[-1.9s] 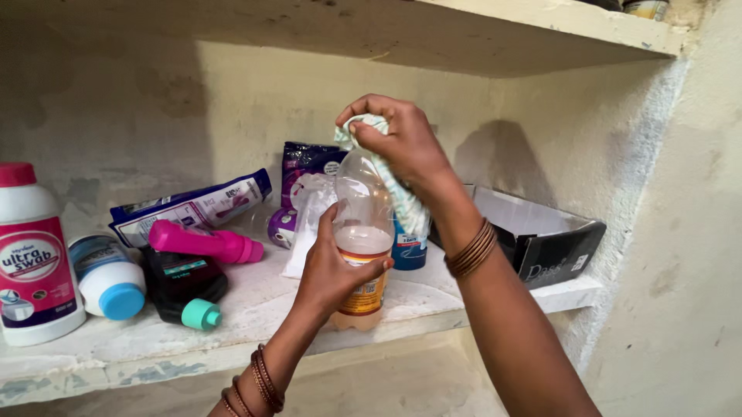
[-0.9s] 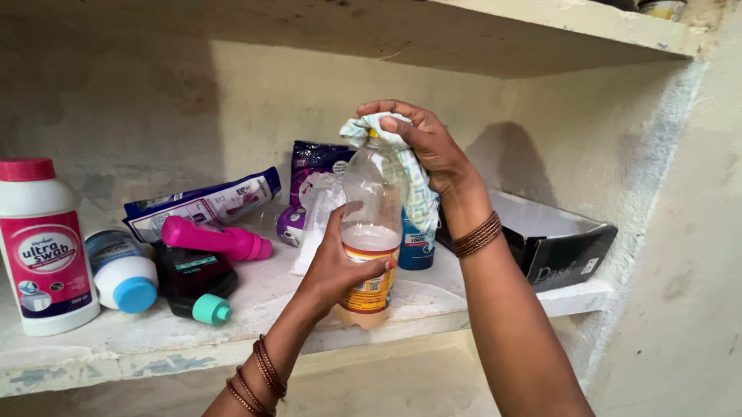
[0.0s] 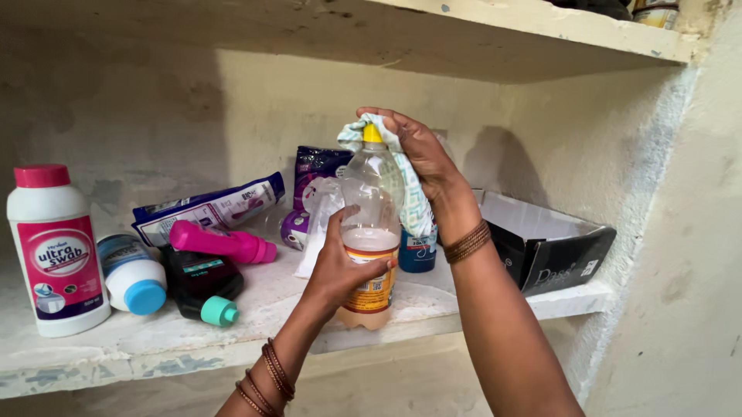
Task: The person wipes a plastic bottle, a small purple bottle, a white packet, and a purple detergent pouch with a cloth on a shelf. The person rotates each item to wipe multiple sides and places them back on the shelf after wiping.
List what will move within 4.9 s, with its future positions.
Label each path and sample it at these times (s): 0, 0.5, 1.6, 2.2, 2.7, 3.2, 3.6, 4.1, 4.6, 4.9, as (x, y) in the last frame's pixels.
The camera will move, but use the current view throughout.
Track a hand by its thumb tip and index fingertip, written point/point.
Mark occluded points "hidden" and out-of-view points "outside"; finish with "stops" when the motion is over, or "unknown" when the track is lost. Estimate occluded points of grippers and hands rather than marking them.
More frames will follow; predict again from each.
clear plastic bottle with yellow cap: (370, 229) (364, 219) (354, 228) stops
white and green patterned cloth: (408, 180) (384, 179) (388, 148) (352, 184) (379, 176) (377, 184) (380, 181) (361, 185) (383, 250) (369, 223)
left hand: (393, 266)/(356, 212) (396, 261)/(341, 210) (379, 262)/(330, 208) (378, 265)/(332, 209) (376, 268)/(335, 209) (375, 269)/(334, 211) (376, 269)/(335, 211) (373, 269)/(336, 212) stops
right hand: (386, 119)/(360, 114) (354, 133)/(361, 116) (380, 150)/(380, 122) (354, 216)/(353, 207) (340, 130)/(328, 125) (335, 123)/(327, 124) (355, 125)/(337, 111) (362, 187)/(357, 153) (381, 238)/(372, 217) (375, 221)/(367, 202)

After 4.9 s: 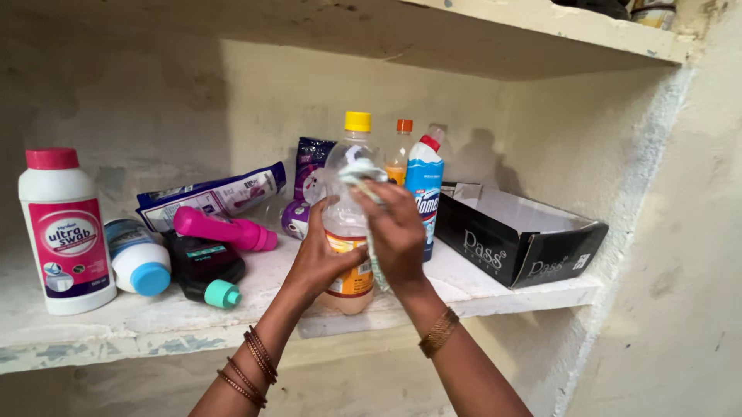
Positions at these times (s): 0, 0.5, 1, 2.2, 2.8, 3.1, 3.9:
white and green patterned cloth: (366, 208) (377, 247) (373, 226) (378, 291) (352, 258) (352, 252) (349, 206)
left hand: (367, 251)/(334, 196) (368, 253)/(333, 201) (365, 255)/(335, 201) (361, 235)/(320, 195) (331, 214)/(327, 196) (334, 215)/(330, 199) (323, 212)/(324, 197)
right hand: (372, 207)/(365, 187) (384, 215)/(381, 201) (373, 226)/(363, 204) (389, 258)/(389, 240) (350, 248)/(348, 216) (352, 249)/(348, 217) (351, 207)/(336, 178)

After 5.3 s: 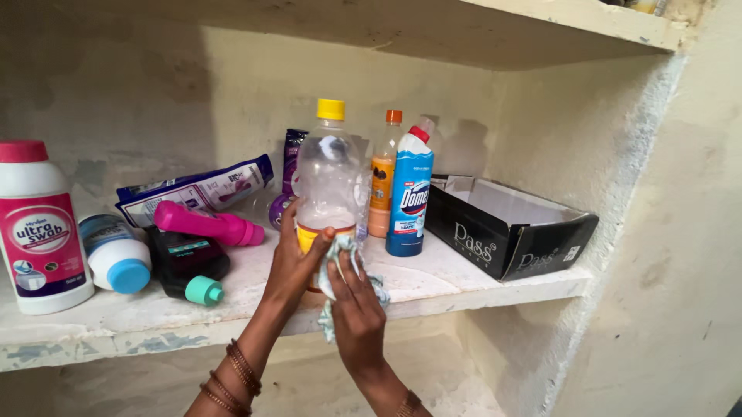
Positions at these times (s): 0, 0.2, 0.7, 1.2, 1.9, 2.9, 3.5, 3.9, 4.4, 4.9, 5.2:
clear plastic bottle with yellow cap: (327, 208) (299, 204) (329, 223) (357, 231) (326, 218) (327, 205) (365, 227) (374, 225) (366, 209) (341, 210) (354, 218)
white and green patterned cloth: (336, 281) (363, 303) (356, 298) (408, 314) (362, 354) (354, 260) (380, 201) (395, 193) (382, 250) (377, 313) (378, 337)
left hand: (330, 230)/(304, 198) (286, 221)/(284, 195) (311, 240)/(314, 209) (331, 251)/(345, 220) (312, 235)/(306, 212) (299, 242)/(308, 211) (358, 269)/(333, 222) (368, 271)/(336, 219) (325, 262)/(321, 220) (291, 241)/(332, 234) (354, 252)/(357, 231)
right hand: (340, 297)/(333, 264) (376, 285)/(382, 255) (346, 327)/(352, 272) (405, 251)/(392, 212) (379, 325)/(392, 265) (345, 304)/(330, 259) (384, 194)/(379, 150) (388, 190)/(385, 146) (347, 271)/(332, 242) (337, 341)/(330, 327) (393, 329)/(393, 292)

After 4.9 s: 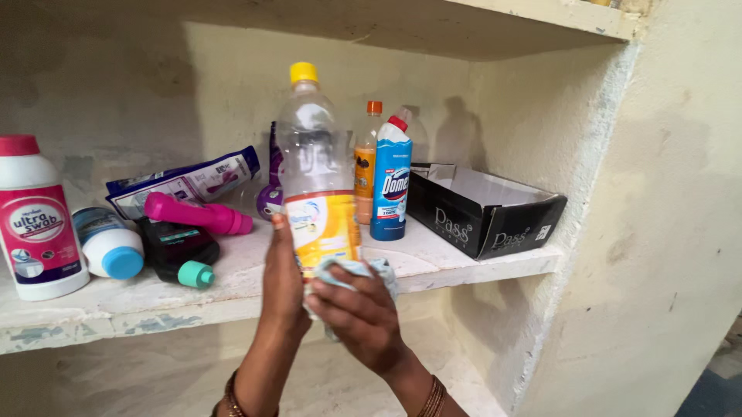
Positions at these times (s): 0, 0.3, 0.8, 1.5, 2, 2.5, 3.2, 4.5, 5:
clear plastic bottle with yellow cap: (320, 191) (331, 197) (319, 207) (319, 200) (319, 207) (316, 204) (311, 196) (307, 182) (332, 194)
white and green patterned cloth: (354, 281) (355, 303) (362, 276) (352, 283) (356, 305) (345, 325) (347, 331) (348, 263) (348, 264)
left hand: (273, 221)/(312, 214) (331, 226)/(336, 210) (300, 209)/(340, 212) (295, 202)/(330, 198) (295, 208)/(333, 202) (291, 206)/(326, 199) (297, 212)/(314, 198) (297, 243)/(294, 205) (314, 250)/(312, 213)
right hand: (318, 308)/(311, 294) (368, 295)/(368, 263) (336, 298)/(330, 282) (338, 289)/(340, 281) (371, 283)/(363, 268) (357, 297)/(360, 284) (369, 269)/(374, 259) (360, 256)/(357, 210) (343, 221)/(334, 177)

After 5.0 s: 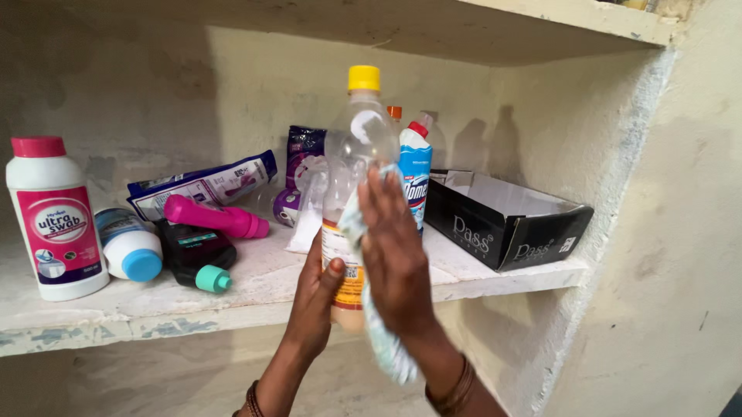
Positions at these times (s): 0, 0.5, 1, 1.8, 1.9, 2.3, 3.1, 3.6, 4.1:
clear plastic bottle with yellow cap: (355, 203) (364, 214) (341, 205) (359, 199) (362, 202) (341, 205) (344, 211) (343, 213) (349, 227)
white and green patterned cloth: (373, 278) (397, 233) (386, 252) (383, 236) (382, 241) (380, 276) (391, 272) (376, 262) (393, 259)
left hand: (337, 261)/(334, 222) (352, 271)/(342, 226) (348, 257)/(313, 219) (366, 256)/(330, 215) (371, 260)/(326, 216) (350, 260)/(324, 224) (340, 264)/(332, 228) (356, 287)/(334, 234) (330, 291)/(354, 257)
right hand: (369, 233)/(362, 187) (398, 180)/(412, 154) (395, 229)/(392, 198) (397, 217)/(382, 179) (387, 218)/(375, 180) (390, 238)/(374, 214) (407, 232)/(390, 206) (384, 227)/(369, 192) (408, 227)/(396, 184)

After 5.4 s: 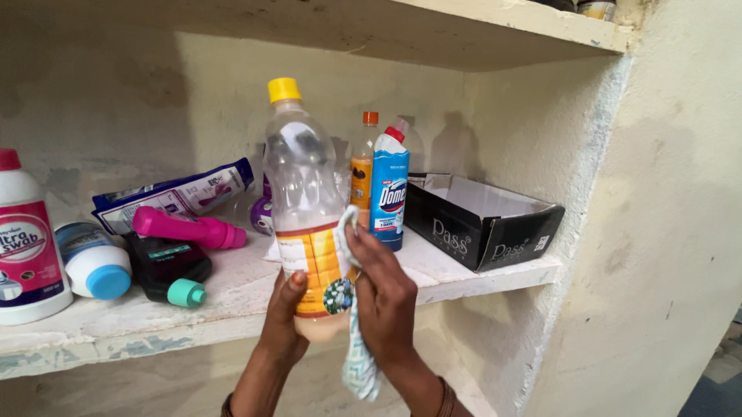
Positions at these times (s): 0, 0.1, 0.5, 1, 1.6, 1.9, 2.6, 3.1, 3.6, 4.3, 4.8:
clear plastic bottle with yellow cap: (308, 214) (308, 212) (314, 214) (323, 212) (347, 230) (328, 221) (335, 226) (361, 235) (346, 208) (339, 229) (332, 215)
white and green patterned cloth: (356, 307) (353, 317) (351, 264) (344, 281) (389, 241) (367, 244) (351, 294) (376, 182) (351, 250) (374, 198) (336, 234)
left hand: (299, 276)/(314, 243) (303, 271)/(310, 237) (296, 262)/(307, 233) (302, 262)/(305, 233) (351, 280)/(335, 255) (318, 270)/(321, 246) (295, 267)/(333, 256) (335, 276)/(335, 243) (326, 269)/(307, 229) (336, 279)/(312, 229) (309, 264)/(308, 235)
right hand: (366, 273)/(353, 230) (365, 290)/(347, 250) (343, 253)/(337, 200) (330, 306)/(310, 270) (393, 203)/(416, 201) (360, 261)/(365, 208) (334, 332)/(327, 314) (392, 194)/(385, 162) (352, 268)/(335, 246) (380, 212)/(380, 181) (336, 258)/(318, 234)

